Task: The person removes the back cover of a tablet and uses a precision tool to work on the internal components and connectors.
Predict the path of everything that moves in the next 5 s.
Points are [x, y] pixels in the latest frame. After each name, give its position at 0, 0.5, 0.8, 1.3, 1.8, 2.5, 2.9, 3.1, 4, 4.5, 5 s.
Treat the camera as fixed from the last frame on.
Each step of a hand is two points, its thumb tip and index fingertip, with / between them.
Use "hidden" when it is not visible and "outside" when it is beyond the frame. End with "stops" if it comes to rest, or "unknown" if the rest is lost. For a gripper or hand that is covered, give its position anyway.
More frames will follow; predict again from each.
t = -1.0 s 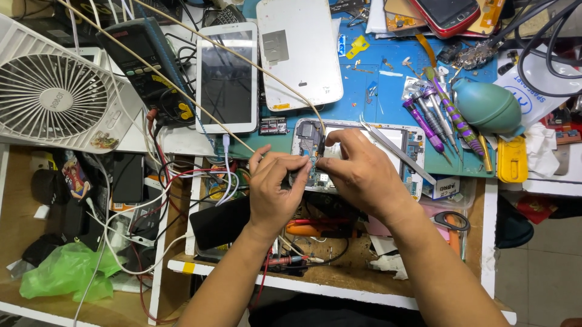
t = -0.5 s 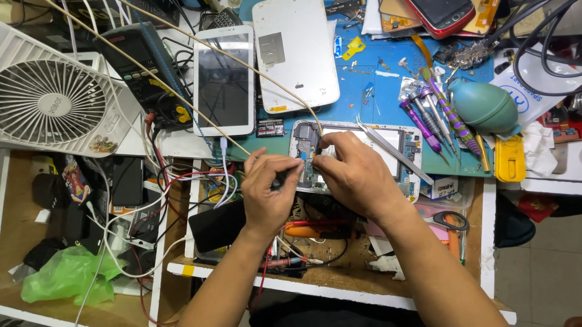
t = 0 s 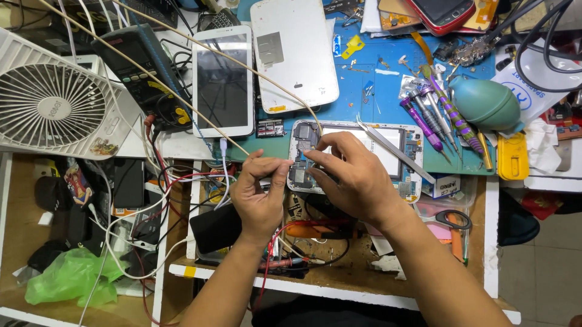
tan test lead wire: [182, 101] [181, 101] [179, 102] [178, 104] [182, 104] [183, 104] [182, 103] [180, 100] [146, 81] stops
tan test lead wire: [250, 69] [250, 69] [248, 70] [248, 70] [251, 69] [252, 70] [252, 69] [250, 67] [207, 50] stops
left hand: [286, 164]/[282, 169] [284, 166]/[281, 171] [293, 164]/[289, 168] [300, 166]/[295, 168] [300, 165]/[295, 169] [304, 166]/[300, 171] [305, 166]/[301, 171] [306, 167]/[301, 174] [302, 171]/[297, 177] [303, 173]/[298, 173] [303, 172]/[296, 172]
right hand: [313, 164]/[306, 157] [318, 159]/[313, 162] [321, 156]/[306, 153] [322, 162]/[316, 164] [323, 158]/[317, 162] [324, 158]/[317, 162] [322, 159]/[317, 163] [320, 159]/[316, 163] [315, 163]/[312, 164] [315, 166]/[315, 160] [315, 165]/[315, 160]

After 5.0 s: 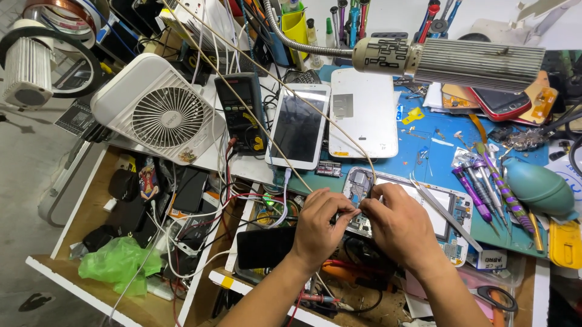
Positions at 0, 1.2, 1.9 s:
tan test lead wire: [252, 112] [273, 125] [254, 109]
tan test lead wire: [299, 97] [325, 116] [301, 99]

